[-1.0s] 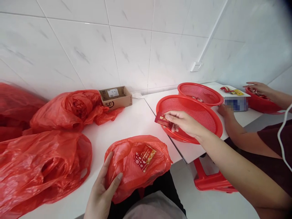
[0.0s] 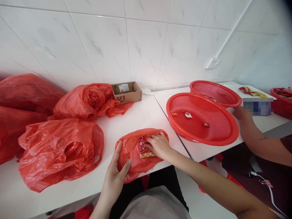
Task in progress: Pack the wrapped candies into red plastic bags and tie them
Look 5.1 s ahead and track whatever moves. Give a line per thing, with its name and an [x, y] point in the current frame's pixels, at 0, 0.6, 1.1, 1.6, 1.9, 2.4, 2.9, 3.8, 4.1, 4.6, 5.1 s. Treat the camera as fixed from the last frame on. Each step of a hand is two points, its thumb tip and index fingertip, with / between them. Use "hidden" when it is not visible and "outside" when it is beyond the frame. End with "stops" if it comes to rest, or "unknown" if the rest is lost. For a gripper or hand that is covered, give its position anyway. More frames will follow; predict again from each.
small red and gold candy: [174, 114] hidden hidden [175, 105] [145, 140] [131, 144] stops
red and white candy packet: [188, 114] [188, 114] [188, 114] [188, 114] [188, 114] [188, 114] [181, 113] [146, 154] stops
small red candy: [206, 125] [206, 125] [206, 125] [206, 125] [206, 125] [206, 125] [206, 125] [206, 125] [195, 124] [172, 124] [155, 150]
left hand: [130, 156]/[121, 141] [126, 154]/[117, 139] [122, 153]/[115, 140] [121, 155]/[115, 141] [123, 153]/[117, 139] [121, 154]/[110, 140] stops
right hand: [144, 144]/[148, 143] [170, 108]/[169, 109] unknown

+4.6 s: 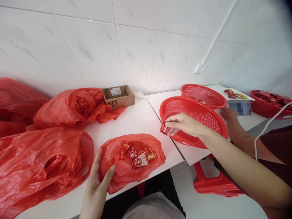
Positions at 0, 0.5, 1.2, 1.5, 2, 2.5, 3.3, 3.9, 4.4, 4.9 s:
red plastic bag: [131, 160] [129, 164] [117, 143] [128, 128] [128, 122] [121, 128] [120, 142] [128, 153] [140, 148] [143, 160]
small red candy: [164, 129] [148, 157] hidden hidden hidden hidden hidden hidden hidden hidden
left hand: [112, 164]/[101, 149] [110, 167]/[97, 153] [56, 144]/[53, 148] [90, 111]/[92, 117] [82, 104]/[80, 112] [127, 102]/[130, 91] [128, 126]/[128, 131] [120, 126]/[127, 124] [112, 149]/[118, 155] [138, 145]/[138, 151]
right hand: [164, 124]/[164, 128] [147, 149]/[140, 139] [163, 100]/[160, 100] [147, 93]/[149, 94] [151, 87]/[152, 86] [122, 86]/[123, 82] [127, 113]/[127, 114] [135, 119]/[139, 129] [164, 113]/[165, 124] [149, 142]/[148, 143]

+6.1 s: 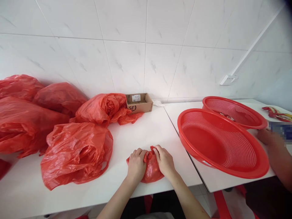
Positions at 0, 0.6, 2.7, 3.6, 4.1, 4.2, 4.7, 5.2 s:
red plastic bag: [151, 167] [141, 166] hidden hidden hidden hidden hidden hidden
red plastic bag: hidden hidden hidden hidden [108, 150] [113, 143] [143, 137] [158, 157]
left hand: [144, 156]/[150, 157] [115, 166]/[116, 176] unknown
right hand: [155, 149]/[154, 154] [163, 144]/[165, 151] [160, 148]/[161, 145] [104, 153]/[105, 148] [104, 154]/[109, 153] [116, 144]/[118, 145] [152, 141]/[154, 141] [183, 146]/[187, 141]

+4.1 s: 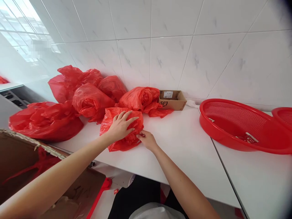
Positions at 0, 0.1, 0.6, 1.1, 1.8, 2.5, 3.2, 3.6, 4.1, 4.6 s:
red plastic bag: [140, 133] [145, 128] [174, 131] [186, 154] [181, 151] [182, 151] [178, 153] [176, 154] [184, 172] [180, 168]
left hand: [133, 127]/[136, 117] [130, 126]/[134, 119] [161, 136]/[159, 123] [159, 147]/[152, 147] [177, 152]/[179, 148] [166, 146]/[171, 148] [150, 147]/[158, 134] [152, 148]/[152, 132] [159, 151]/[159, 138] [153, 149]/[156, 139]
right hand: [137, 135]/[140, 136] [147, 130]/[148, 132] [184, 137]/[185, 137] [223, 153]/[229, 149] [199, 158]/[200, 151] [190, 159]/[182, 150] [215, 180]/[199, 153] [235, 141]/[235, 132] [232, 128]/[230, 123] [221, 126]/[222, 126]

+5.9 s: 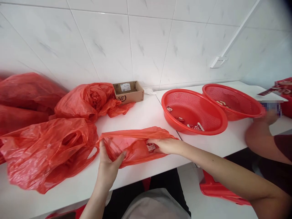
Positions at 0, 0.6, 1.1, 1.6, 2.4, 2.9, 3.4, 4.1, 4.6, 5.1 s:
red plastic bag: [137, 146] [140, 147] [141, 147] [145, 142] [145, 147] [144, 149] stops
red and white candy packet: [151, 147] [151, 141] [153, 142] [155, 142] stops
red candy packet with round emblem: [181, 119] [181, 119] [181, 119] [179, 116] [147, 143] stops
dark red candy packet with white emblem: [169, 109] [169, 109] [169, 109] [169, 109] [169, 109] [169, 109] [172, 103] [139, 142] stops
left hand: [126, 148]/[103, 137] [131, 150]/[109, 136] [132, 149]/[114, 133] [130, 156]/[126, 143] [131, 155]/[124, 137] [130, 158]/[123, 141] [121, 160]/[113, 143] [126, 159]/[119, 142] [128, 161]/[116, 142] [118, 161]/[104, 144]
right hand: [153, 152]/[146, 145] [155, 147]/[150, 143] [159, 153]/[147, 144] [176, 119]/[177, 120] [147, 131]/[139, 130] [174, 110]/[170, 107] [172, 105]/[172, 105] [157, 131]/[150, 127] [174, 119]/[177, 122] [171, 121]/[170, 112]

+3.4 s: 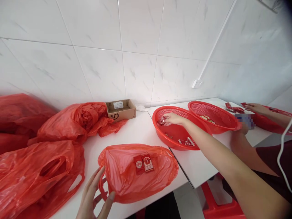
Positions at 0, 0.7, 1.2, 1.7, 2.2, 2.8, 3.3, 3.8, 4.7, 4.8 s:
dark red candy packet with white emblem: [162, 121] [131, 165] stops
red candy packet with flower print: hidden hidden hidden [164, 133] [134, 174] [128, 168] [121, 170] stops
red candy packet with white edges: [189, 142] [189, 142] [189, 142] [189, 142] [189, 142] [189, 142] [189, 142] [178, 129] [146, 154] [146, 154]
left hand: [110, 189]/[101, 169] [116, 187]/[108, 166] [117, 190]/[106, 167] [106, 191]/[92, 171] [114, 188]/[119, 181] [105, 185]/[91, 172] [108, 188]/[92, 169] [106, 192]/[88, 173] [111, 192]/[100, 172] [112, 191]/[101, 172]
right hand: [162, 122]/[162, 122] [148, 151]/[141, 146] [165, 136]/[169, 139] [161, 140]/[160, 130] [136, 196]/[133, 162] [132, 161]/[131, 167] [175, 131]/[174, 125] [175, 132]/[176, 131] [172, 136]/[171, 135] [180, 143]/[178, 139]

